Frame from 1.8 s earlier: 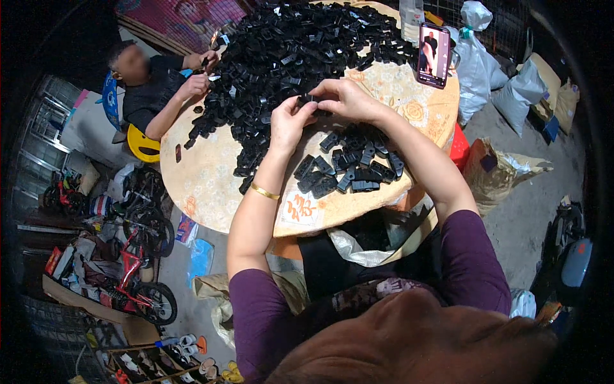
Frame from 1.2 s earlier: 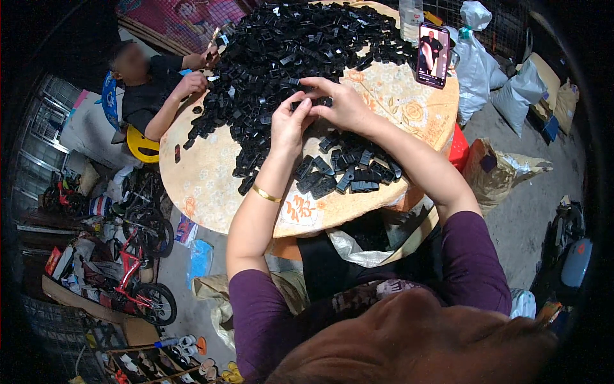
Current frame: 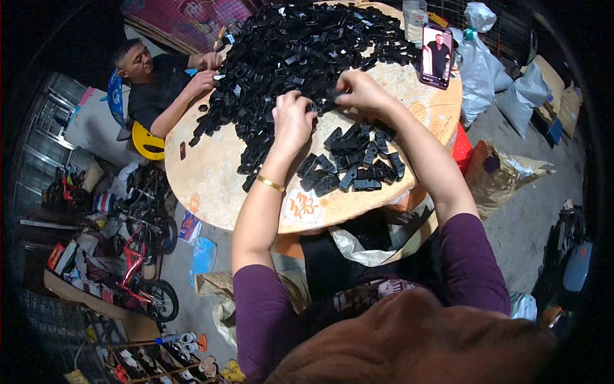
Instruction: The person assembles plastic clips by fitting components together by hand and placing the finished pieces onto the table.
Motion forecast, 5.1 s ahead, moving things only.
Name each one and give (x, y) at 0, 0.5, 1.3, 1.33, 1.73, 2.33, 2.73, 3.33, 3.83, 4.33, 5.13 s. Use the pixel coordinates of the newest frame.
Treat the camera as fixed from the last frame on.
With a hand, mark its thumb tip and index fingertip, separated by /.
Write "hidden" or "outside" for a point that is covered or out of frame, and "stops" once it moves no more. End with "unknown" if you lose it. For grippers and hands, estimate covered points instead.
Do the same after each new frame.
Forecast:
black plastic clip: (311, 108) (284, 98) (314, 77) (313, 80) (306, 89) (306, 89) (313, 87) hidden hidden hidden hidden
black plastic clip: hidden hidden hidden hidden hidden hidden hidden hidden (337, 64) (320, 70) (303, 97)
left hand: (311, 114)/(307, 103) (283, 91)/(282, 84) (316, 83)/(316, 74) (316, 87)/(317, 78) (306, 95)/(305, 86) (307, 97)/(303, 85) (307, 92)/(302, 84) (347, 132)/(350, 127) (338, 70)/(333, 61) (311, 63)/(311, 62) (293, 92)/(303, 89)
right hand: (338, 102)/(341, 90) (338, 72)/(340, 66) (327, 82)/(324, 70) (325, 85)/(320, 73) (319, 93)/(316, 83) (316, 96)/(315, 84) (316, 98)/(313, 72) (331, 113)/(325, 99) (351, 72)/(345, 67) (336, 67)/(336, 62) (319, 98)/(314, 83)

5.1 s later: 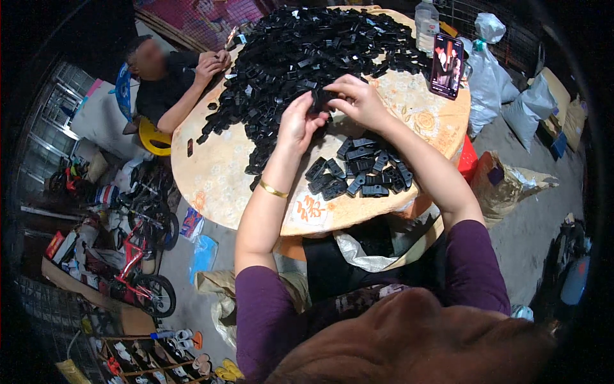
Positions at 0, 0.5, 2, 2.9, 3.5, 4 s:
black plastic clip: (319, 100) (323, 98) (370, 145) stops
black plastic clip: hidden hidden (348, 96) (321, 109) (323, 99) (318, 98)
left hand: (307, 94)/(317, 92) (322, 104)/(328, 96) (353, 103)/(343, 96) (314, 102)/(319, 101) (327, 106)/(329, 101) (323, 105)/(320, 95)
right hand: (332, 102)/(329, 86) (334, 102)/(329, 90) (356, 99)/(355, 92) (342, 91)/(340, 82) (334, 98)/(332, 89) (329, 105)/(327, 91)

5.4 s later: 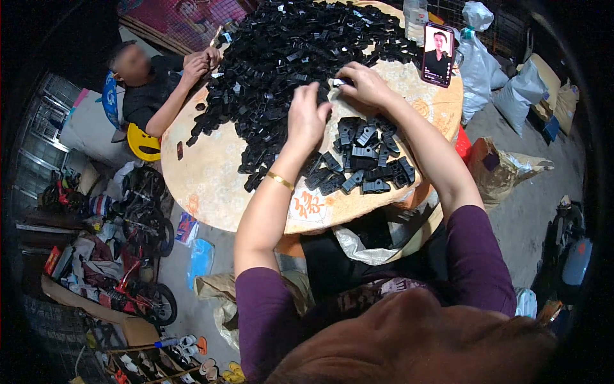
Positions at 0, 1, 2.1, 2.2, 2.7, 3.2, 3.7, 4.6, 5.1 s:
black plastic clip: (321, 94) (310, 93) (312, 88) (313, 85) (364, 136) stops
left hand: (329, 100)/(318, 84) (293, 88)/(309, 84) (311, 96)/(307, 83) (313, 94)/(309, 81) (308, 92)/(303, 81) (313, 105)/(312, 102) (340, 74)/(340, 68) (302, 96)/(316, 98) (322, 107)/(322, 100)
right hand: (341, 88)/(339, 76) (321, 91)/(313, 77) (319, 97)/(318, 80) (320, 95)/(320, 80) (330, 73)/(329, 55) (328, 119)/(326, 109) (352, 98)/(349, 91) (324, 108)/(317, 93) (324, 119)/(318, 104)

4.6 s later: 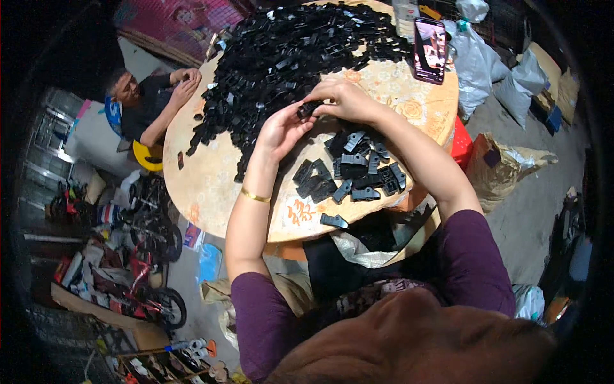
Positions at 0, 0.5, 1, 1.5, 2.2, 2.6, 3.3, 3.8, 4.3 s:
bunch of assembled black clips: (362, 178) (362, 178) (362, 178) (360, 176) (381, 210) hidden hidden hidden hidden
small bunch of assembled black clips: hidden hidden hidden hidden (347, 153) (347, 153) (358, 154) (385, 196) hidden
left hand: (293, 104)/(307, 105) (313, 114)/(315, 106) (313, 116)/(312, 100) (323, 185)/(316, 160) (382, 234)/(388, 222) (385, 268)/(388, 252) (365, 179)/(342, 129) (383, 218)/(383, 179) (384, 243)/(395, 228)
right hand: (316, 114)/(308, 99) (317, 125)/(309, 110) (321, 122)/(311, 110) (378, 170)/(362, 126) (394, 229)/(395, 205) (402, 234)/(402, 226) (360, 164)/(357, 138) (391, 208)/(393, 182) (405, 233)/(402, 219)

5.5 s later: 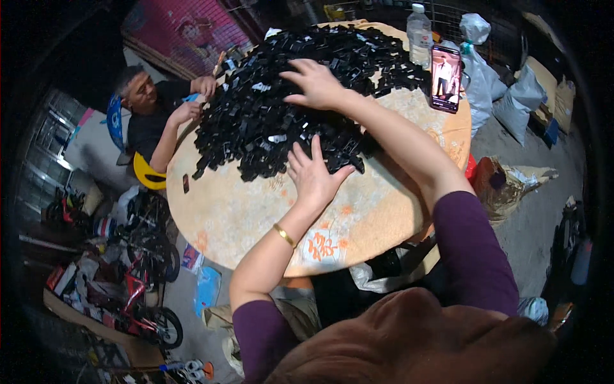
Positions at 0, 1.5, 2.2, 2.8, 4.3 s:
black plastic clip: hidden hidden (322, 145) (326, 142) (293, 148)
left hand: (349, 169)/(314, 136) (326, 152)/(317, 135) (328, 153)/(319, 149) (326, 152)/(326, 161) (294, 146)/(291, 145)
right hand: (288, 99)/(283, 73) (343, 108)/(343, 91) (330, 143)/(319, 134) (333, 149)/(318, 131) (343, 102)/(334, 98)

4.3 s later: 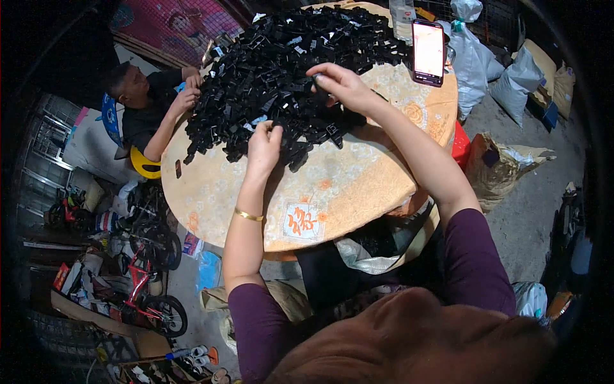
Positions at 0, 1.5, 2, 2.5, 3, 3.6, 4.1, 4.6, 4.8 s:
black plastic clip: (274, 128) (295, 124) (312, 136) (332, 176) stops
black plastic clip: hidden hidden hidden (297, 158) (299, 139) (288, 120) (291, 127) (319, 170) (319, 170)
small black plastic part: hidden hidden hidden (340, 90) (310, 99) (296, 118) hidden hidden hidden
left hand: (275, 126)/(273, 126) (299, 128)/(294, 116) (305, 137)/(306, 125) (301, 169)/(294, 154) (303, 137)/(299, 127) (291, 130)/(284, 116) (301, 134)/(296, 119) (326, 143)/(322, 133) (345, 136)/(338, 120)
right hand: (317, 79)/(309, 76) (297, 123)/(295, 116) (309, 99)/(301, 102) (338, 98)/(342, 88) (310, 101)/(306, 89) (302, 127)/(293, 110) (307, 117)/(298, 97) (348, 80)/(343, 71) (348, 78)/(345, 69)

